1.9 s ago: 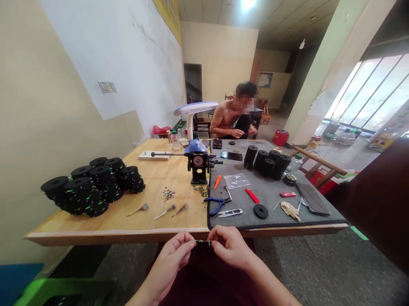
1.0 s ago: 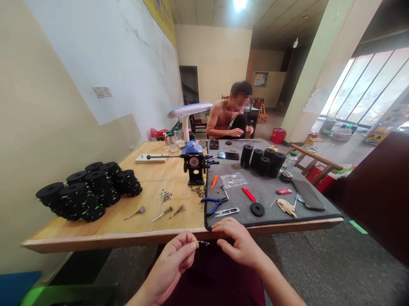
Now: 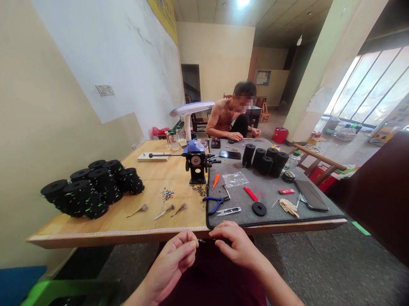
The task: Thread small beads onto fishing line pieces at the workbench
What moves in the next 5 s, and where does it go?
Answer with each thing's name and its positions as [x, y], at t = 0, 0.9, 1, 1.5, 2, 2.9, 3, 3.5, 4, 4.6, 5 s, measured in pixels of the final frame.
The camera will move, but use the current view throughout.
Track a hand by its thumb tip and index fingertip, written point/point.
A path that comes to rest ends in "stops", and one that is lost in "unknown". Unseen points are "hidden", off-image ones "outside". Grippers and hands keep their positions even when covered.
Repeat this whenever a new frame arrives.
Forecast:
right hand: [217, 242]/[211, 239] [213, 242]/[211, 247] [214, 242]/[211, 246] [205, 243]/[200, 245] [210, 241]/[207, 245] [207, 242]/[204, 245] [208, 242]/[204, 246] [200, 245]/[200, 245] [204, 242]/[204, 247] [203, 243]/[198, 241] [204, 243]/[201, 247]

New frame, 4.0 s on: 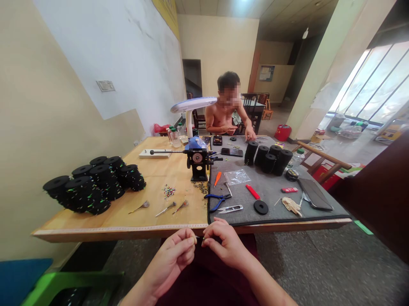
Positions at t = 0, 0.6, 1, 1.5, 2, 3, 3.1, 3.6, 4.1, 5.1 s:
beaded fishing line: [199, 238] [198, 238] [199, 239] [205, 244] [205, 256] [206, 260] [206, 271] [214, 243] [209, 247] [211, 247]
black foam spool: [261, 207] [261, 207] [261, 207] [261, 207] [262, 208] [200, 242] [197, 237] [208, 255] [201, 250] [208, 253]
left hand: [196, 238]/[191, 245] [198, 239]/[193, 246] [199, 239]/[192, 246] [198, 247]/[194, 257] [198, 268]/[190, 274] [202, 249]/[198, 226] [200, 244]/[197, 223] [206, 268]/[209, 237] [201, 259]/[209, 237] [206, 248]/[206, 244]
right hand: [206, 240]/[205, 246] [204, 242]/[199, 239] [206, 241]/[203, 245] [218, 233]/[214, 231] [260, 207]/[264, 206] [210, 245]/[206, 247] [205, 256]/[206, 260] [213, 245]/[219, 249] [215, 252]/[218, 260] [214, 254]/[213, 248]

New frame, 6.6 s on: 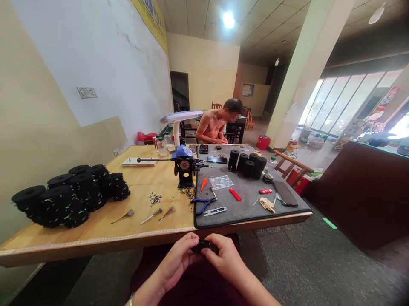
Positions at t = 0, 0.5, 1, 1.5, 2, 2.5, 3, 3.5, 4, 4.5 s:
beaded fishing line: [202, 243] [202, 246] [202, 248] [203, 252] [203, 256] [204, 260] [207, 256] [206, 253] [208, 252] [209, 253]
black foam spool: [203, 247] [197, 255] [201, 252] [202, 257] [204, 259] [204, 261] [205, 258] [204, 256] [205, 256] [209, 256]
left hand: [199, 240]/[198, 244] [204, 245]/[200, 248] [200, 242]/[201, 245] [206, 250]/[205, 250] [206, 252]/[205, 251] [205, 255]/[207, 251] [207, 256]/[202, 251] [204, 253]/[203, 249] [204, 256]/[205, 246] [207, 256]/[206, 243]
right hand: [205, 251]/[202, 249] [203, 257]/[201, 250] [205, 256]/[202, 251] [202, 262]/[202, 259] [204, 263]/[204, 260] [204, 267]/[203, 263] [214, 254]/[209, 257] [212, 258]/[205, 257] [214, 247]/[214, 253] [210, 245]/[210, 251]

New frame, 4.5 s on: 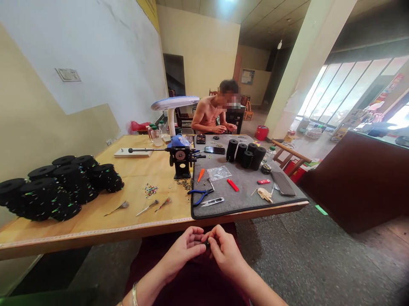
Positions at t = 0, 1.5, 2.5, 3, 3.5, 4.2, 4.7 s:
beaded fishing line: [207, 243] [204, 247] [186, 240] [176, 236] [164, 235] [161, 236] [159, 234]
black foam spool: [206, 247] [204, 250] [186, 242] [176, 238] [165, 236] [162, 236] [159, 234]
left hand: [204, 247]/[204, 234] [204, 252]/[200, 245] [184, 244]/[177, 244] [174, 239]/[167, 241] [163, 236]/[156, 241] [160, 237]/[152, 241] [158, 236]/[152, 239]

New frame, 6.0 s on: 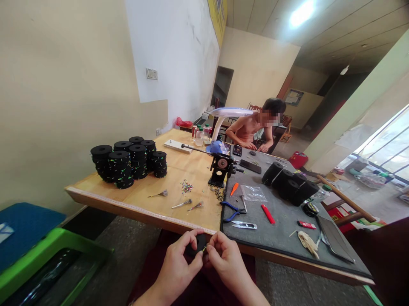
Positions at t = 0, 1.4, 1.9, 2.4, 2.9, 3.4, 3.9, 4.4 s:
black foam spool: [198, 245] [200, 248] [202, 248] [202, 249] [203, 250] stops
left hand: [201, 252]/[197, 253] [199, 254]/[197, 262] [202, 254]/[195, 255] [204, 252]/[195, 253] [204, 255]/[195, 255] [206, 255]/[196, 254] [204, 255]/[196, 255] [207, 249]/[199, 257]
right hand: [206, 246]/[211, 252] [207, 248]/[212, 253] [214, 239]/[213, 244] [209, 248]/[213, 251] [213, 242]/[217, 250] [210, 247]/[215, 252] [210, 248]/[214, 255] [209, 253]/[211, 262]

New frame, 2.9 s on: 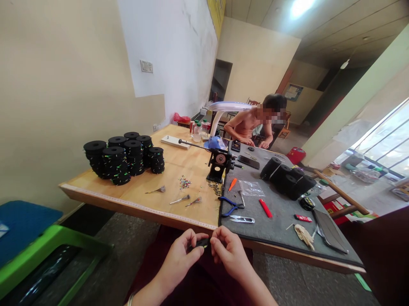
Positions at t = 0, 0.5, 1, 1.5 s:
right hand: [211, 236]/[215, 244] [208, 241]/[213, 246] [208, 242]/[212, 249] [207, 247]/[209, 255]

